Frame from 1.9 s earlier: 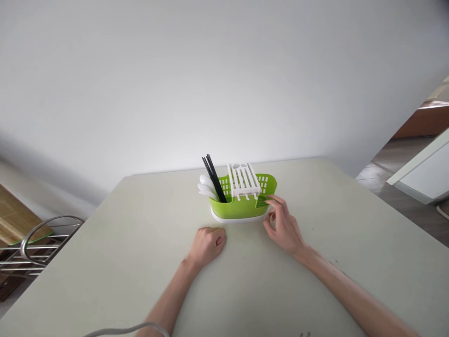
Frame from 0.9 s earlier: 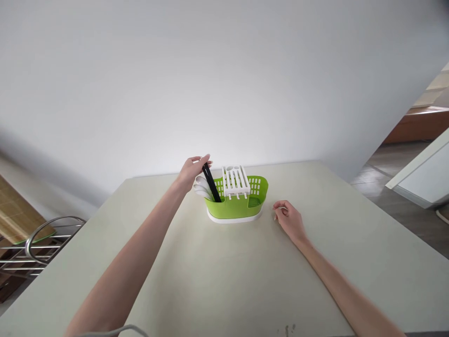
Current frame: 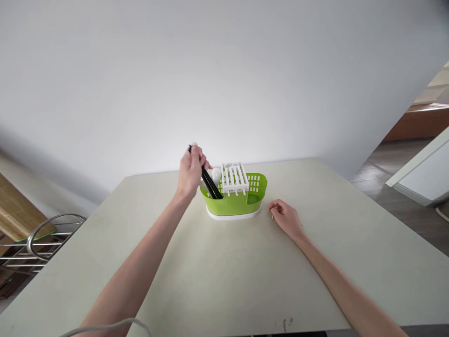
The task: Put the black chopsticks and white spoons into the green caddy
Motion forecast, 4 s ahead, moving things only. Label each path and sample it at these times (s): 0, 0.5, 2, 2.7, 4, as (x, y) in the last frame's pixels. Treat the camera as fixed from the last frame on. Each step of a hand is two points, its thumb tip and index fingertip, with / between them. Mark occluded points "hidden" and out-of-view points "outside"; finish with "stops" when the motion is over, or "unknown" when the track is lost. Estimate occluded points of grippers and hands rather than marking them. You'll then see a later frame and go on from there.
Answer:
bunch of black chopsticks: (207, 176) (148, 219) (138, 261) (135, 266) (135, 266)
left hand: (199, 139)/(200, 157) (144, 169)/(141, 180) (152, 228)/(149, 216) (125, 227)/(128, 221) (174, 195)/(166, 181)

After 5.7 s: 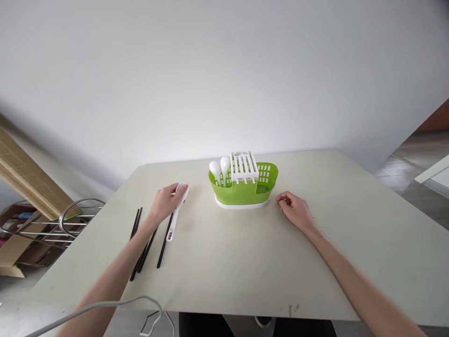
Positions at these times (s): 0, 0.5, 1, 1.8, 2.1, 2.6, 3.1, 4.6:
white soup spoon: (176, 212) (172, 228) (171, 231) (172, 227) stops
white soup spoon: (216, 172) (216, 172) (216, 172) (218, 169) (218, 171) (187, 157) (183, 202) (182, 231)
left hand: (188, 185)/(184, 197) (182, 205)/(174, 214) (179, 201)/(172, 203) (225, 169)/(214, 157) (223, 168)/(214, 159) (174, 143)/(175, 144) (197, 185)/(195, 183) (210, 172)/(207, 170)

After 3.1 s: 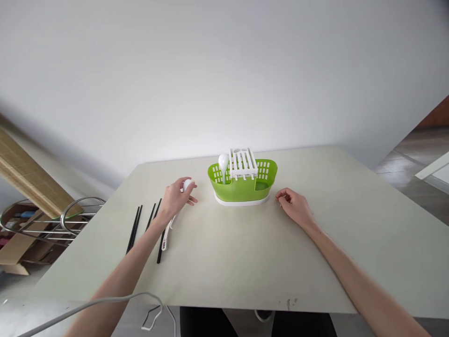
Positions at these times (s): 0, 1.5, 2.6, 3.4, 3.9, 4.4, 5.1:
green utensil caddy: (242, 180) (242, 180) (242, 180) (242, 180) (242, 180) (243, 179) (182, 168)
white soup spoon: (181, 198) (183, 216) stops
white soup spoon: (223, 166) (223, 166) (176, 144) (197, 219) (194, 224) stops
left hand: (196, 182)/(194, 180) (209, 170)/(205, 167) (175, 130)/(181, 134) (203, 198)/(201, 204) (201, 194)/(200, 188) (258, 181)/(260, 163) (181, 161)/(180, 151)

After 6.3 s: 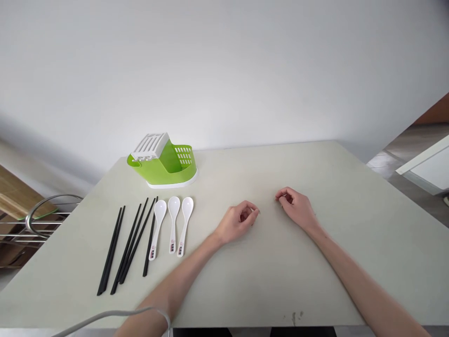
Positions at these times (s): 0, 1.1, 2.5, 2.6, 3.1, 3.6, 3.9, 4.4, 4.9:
bunch of black chopsticks: (128, 245) (128, 245) (128, 245) (128, 245) (128, 245) (128, 245) (128, 245) (123, 248) (118, 249)
left hand: (259, 212)/(258, 216) (258, 211)/(258, 219) (258, 212)/(258, 220) (258, 212)/(258, 220) (258, 210)/(258, 217) (169, 148)/(162, 137) (137, 150)/(130, 139) (141, 224)/(121, 212) (129, 240)/(121, 228)

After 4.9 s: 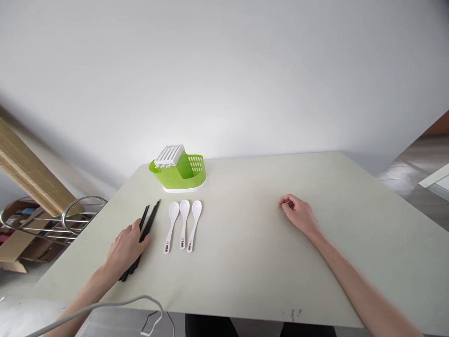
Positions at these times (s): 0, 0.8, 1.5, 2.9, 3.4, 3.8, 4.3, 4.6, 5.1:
bunch of black chopsticks: (140, 241) (117, 212) (230, 228) (233, 235) (236, 237) stops
white soup spoon: (171, 226) (171, 226) (171, 226) (171, 226) (171, 226) (173, 222) (182, 216) (185, 215) (239, 214)
white soup spoon: (184, 223) (184, 223) (184, 223) (184, 223) (184, 223) (185, 214) (187, 214) (188, 213) (243, 210)
white soup spoon: (195, 224) (195, 224) (195, 224) (195, 224) (195, 224) (194, 219) (191, 214) (191, 211) (247, 207)
left hand: (149, 234)/(142, 224) (127, 215)/(130, 209) (240, 216)/(234, 199) (233, 246)/(236, 222) (233, 243)/(238, 219) (196, 225)/(177, 207) (186, 223)/(183, 221) (188, 222)/(186, 225) (242, 217)/(238, 226)

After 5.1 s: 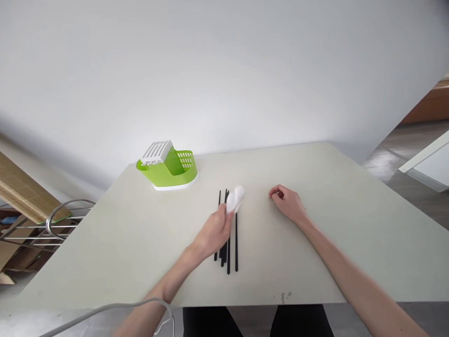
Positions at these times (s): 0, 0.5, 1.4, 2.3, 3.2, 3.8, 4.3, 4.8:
green utensil caddy: (168, 168) (168, 168) (168, 168) (169, 166) (209, 162) (239, 162) stops
white soup spoon: (229, 208) (260, 204) (271, 228) stops
white soup spoon: (233, 204) (264, 203) (273, 215) stops
white soup spoon: (236, 201) (266, 202) (280, 213) stops
left hand: (232, 211)/(229, 220) (265, 212)/(264, 213) (262, 214)/(259, 199) (153, 150)/(157, 146) (206, 145)/(203, 139) (256, 144)/(243, 136) (201, 157)/(198, 150) (197, 186)/(195, 179)
right hand: (275, 196)/(270, 197) (275, 187)/(272, 187) stops

